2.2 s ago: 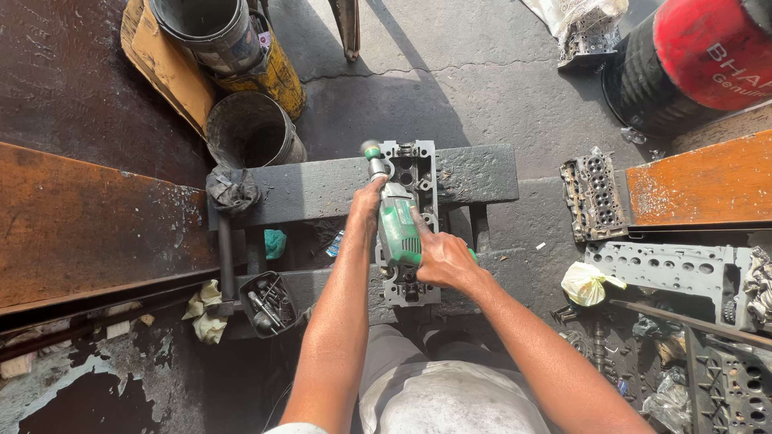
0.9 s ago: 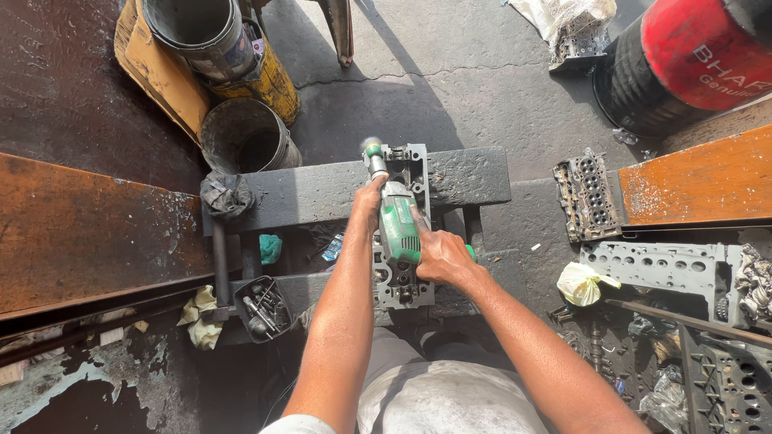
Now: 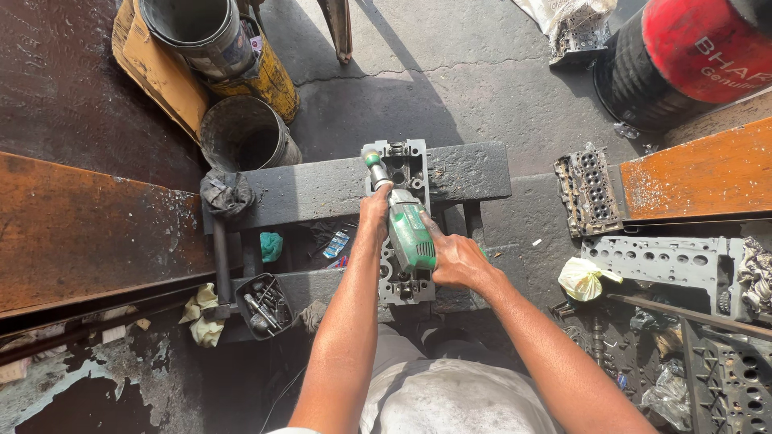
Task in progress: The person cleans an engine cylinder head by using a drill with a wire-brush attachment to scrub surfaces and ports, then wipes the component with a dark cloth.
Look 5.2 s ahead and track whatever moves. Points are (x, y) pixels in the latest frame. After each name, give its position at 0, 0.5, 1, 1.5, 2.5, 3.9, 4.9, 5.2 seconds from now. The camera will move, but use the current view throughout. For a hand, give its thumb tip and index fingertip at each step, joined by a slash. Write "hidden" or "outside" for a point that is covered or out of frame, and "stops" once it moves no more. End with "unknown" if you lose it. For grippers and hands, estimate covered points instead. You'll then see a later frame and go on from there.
green electric drill with wire brush: (408, 229) (409, 220) (413, 345) (450, 352) (498, 316) (483, 235) (486, 177) (481, 166)
left hand: (389, 183)/(395, 194) (386, 181)/(390, 187) (362, 289)/(362, 291) (412, 288)/(403, 286) (459, 293)/(485, 289) (447, 217)/(468, 217) (449, 166)/(465, 166) (442, 156)/(460, 155)
right hand: (445, 271)/(427, 207) (437, 258)/(427, 198) (462, 376)/(423, 343) (493, 388)/(461, 353) (534, 367)/(518, 333) (507, 274)/(493, 243) (509, 205)/(501, 191) (503, 193)/(492, 177)

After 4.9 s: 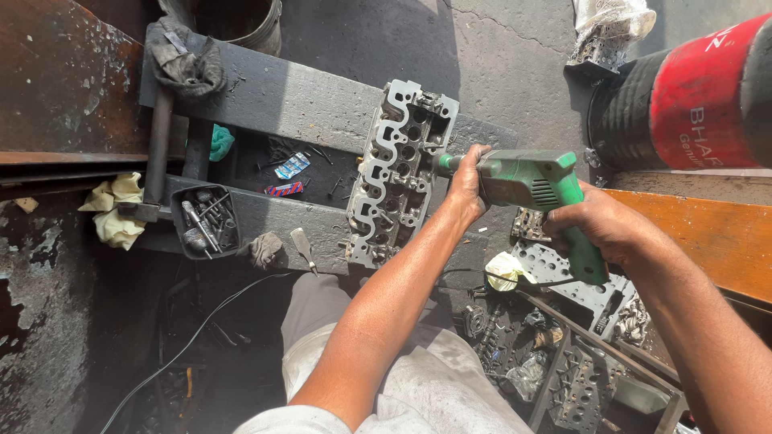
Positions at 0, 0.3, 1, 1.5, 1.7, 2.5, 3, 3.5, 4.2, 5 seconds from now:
green electric drill with wire brush: (525, 181) (526, 167) (523, 143) (547, 100) (546, 108) (530, 165) (483, 322) (475, 342) (472, 246) (460, 337)
left hand: (486, 147)/(497, 154) (485, 134)/(498, 140) (483, 116)/(499, 123) (507, 74)/(527, 83) (503, 83)/(518, 91) (503, 114)/(517, 127) (505, 243)/(497, 240) (499, 268)/(487, 264) (296, 329)/(292, 332) (368, 305)/(366, 312)
right hand: (547, 225)/(541, 205) (549, 211)/(540, 187) (549, 186)/(539, 160) (566, 140)/(565, 132) (570, 142)/(569, 136) (548, 217)/(555, 147) (507, 377)/(514, 317) (498, 395)/(504, 341) (478, 295)/(494, 259) (473, 394)/(476, 353)

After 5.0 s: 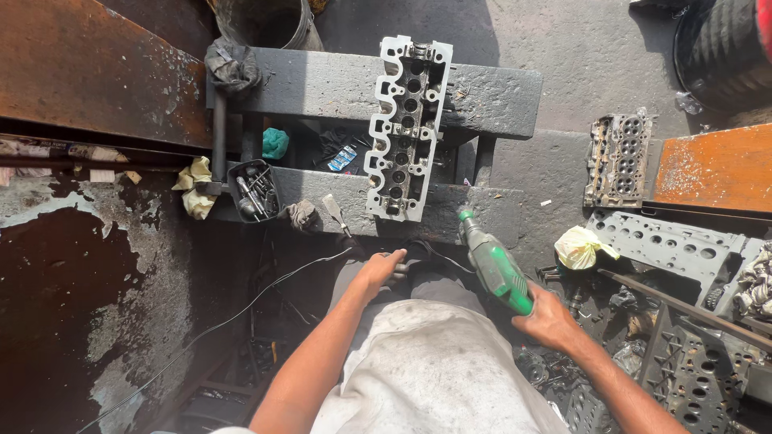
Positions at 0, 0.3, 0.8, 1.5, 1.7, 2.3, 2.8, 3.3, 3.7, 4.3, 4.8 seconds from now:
green electric drill with wire brush: (496, 266) (414, 293) (379, 296) (384, 306) (389, 310) (404, 298) (401, 315) (406, 311) (396, 318) (361, 310) (374, 339)
left hand: (404, 252)/(406, 263) (405, 251)/(410, 258) (382, 251)/(383, 258) (390, 254)/(391, 259) (393, 255)/(396, 260) (404, 248)/(407, 255) (404, 260)/(409, 265) (418, 262)/(422, 266) (396, 264)/(399, 270) (372, 254)/(375, 256) (388, 277)/(391, 280)
right hand: (516, 320)/(518, 283) (442, 347)/(435, 303) (388, 358)/(401, 293) (391, 374)/(404, 309) (396, 371)/(407, 311) (413, 361)/(425, 303) (415, 386)/(429, 321) (413, 387)/(437, 326) (411, 387)/(423, 322) (368, 380)/(383, 312) (376, 416)/(397, 345)

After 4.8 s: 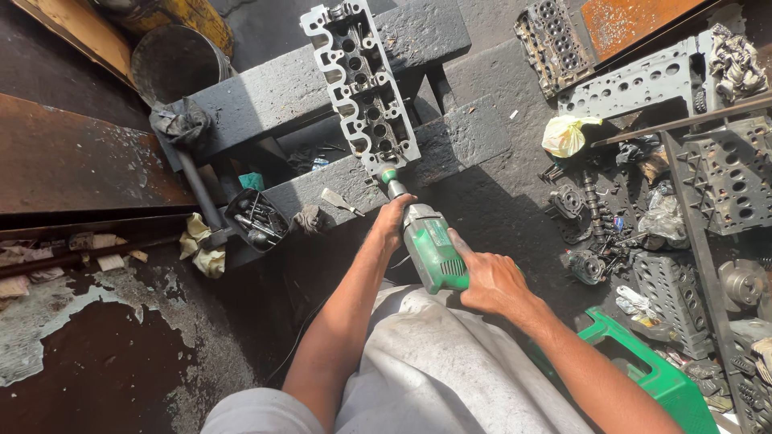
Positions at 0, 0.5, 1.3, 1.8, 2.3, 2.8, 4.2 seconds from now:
green electric drill with wire brush: (432, 247) (438, 242) (462, 223) (473, 196) (485, 95) (451, 87) (453, 80)
left hand: (412, 197)/(416, 202) (429, 184)/(423, 183) (446, 172)/(435, 173) (428, 144)/(411, 145) (345, 281)/(336, 288) (390, 297)/(392, 305) (370, 156)/(382, 160)
right hand: (473, 293)/(453, 226) (473, 287)/(464, 226) (524, 247)/(497, 218) (534, 229)/(526, 220) (535, 117)/(528, 109) (490, 104)/(481, 88) (291, 15)/(305, 7)

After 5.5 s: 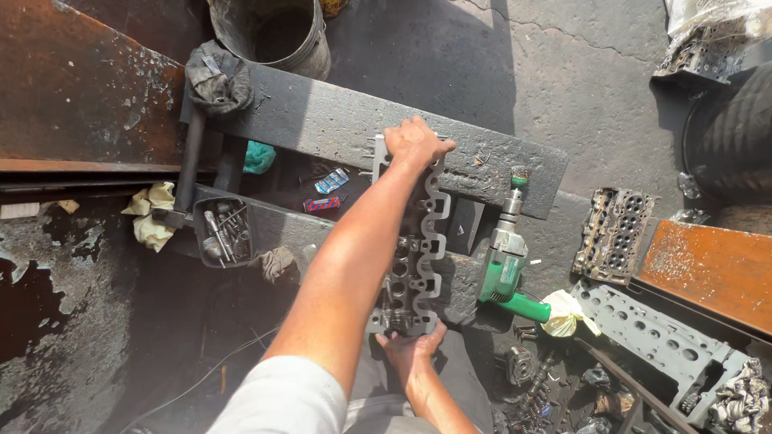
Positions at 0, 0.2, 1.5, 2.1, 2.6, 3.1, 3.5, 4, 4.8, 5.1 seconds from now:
silver engine cylinder head: (409, 234) (427, 229) (393, 236) stops
flat metal scraper: hidden hidden (297, 268) outside (381, 431) (378, 394) (381, 376) (383, 399) (381, 379) (382, 381)
left hand: (455, 144)/(413, 127) (454, 129)/(421, 114) (318, 281)/(307, 283) (333, 432)/(326, 418) (241, 433)/(234, 410) outside outside outside outside outside
right hand: (442, 315)/(408, 310) (448, 315)/(425, 318) (383, 378)/(388, 378) (337, 426)/(352, 399) (377, 394)/(383, 386) (375, 364)/(378, 364) (376, 349)/(373, 345) (377, 371)/(380, 368) (375, 350)/(370, 347) (375, 352)/(370, 351)

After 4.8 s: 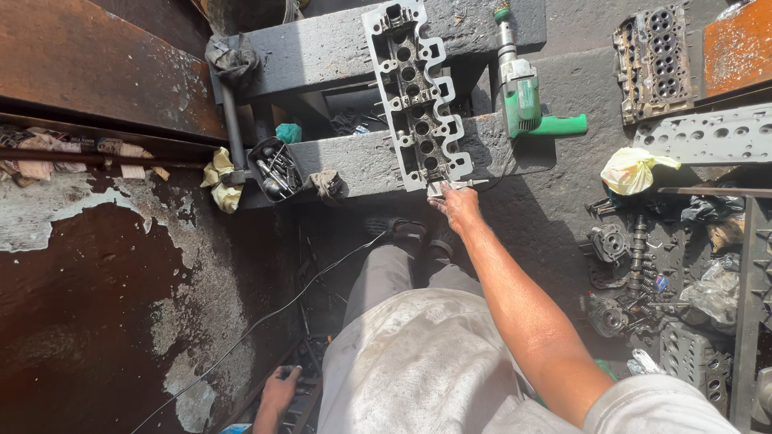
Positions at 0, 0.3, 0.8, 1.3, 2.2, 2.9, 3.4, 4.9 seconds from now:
flat metal scraper: (454, 186) (454, 184) (448, 189) (452, 193) (434, 206) (409, 212) (458, 191) (335, 149)
left hand: (301, 366)/(298, 369) (304, 364)/(302, 367) (307, 364)/(304, 366) (305, 368)/(304, 371) (306, 375)/(307, 378) (321, 370)/(321, 373) (321, 368)/(321, 372) (263, 313)/(271, 314)
right hand: (443, 183)/(439, 186) (443, 182)/(439, 187) (438, 185)/(437, 191) (442, 191)/(443, 195) (432, 185)/(432, 186) (399, 215)/(397, 205) (448, 186)/(449, 196) (313, 205)/(318, 188)

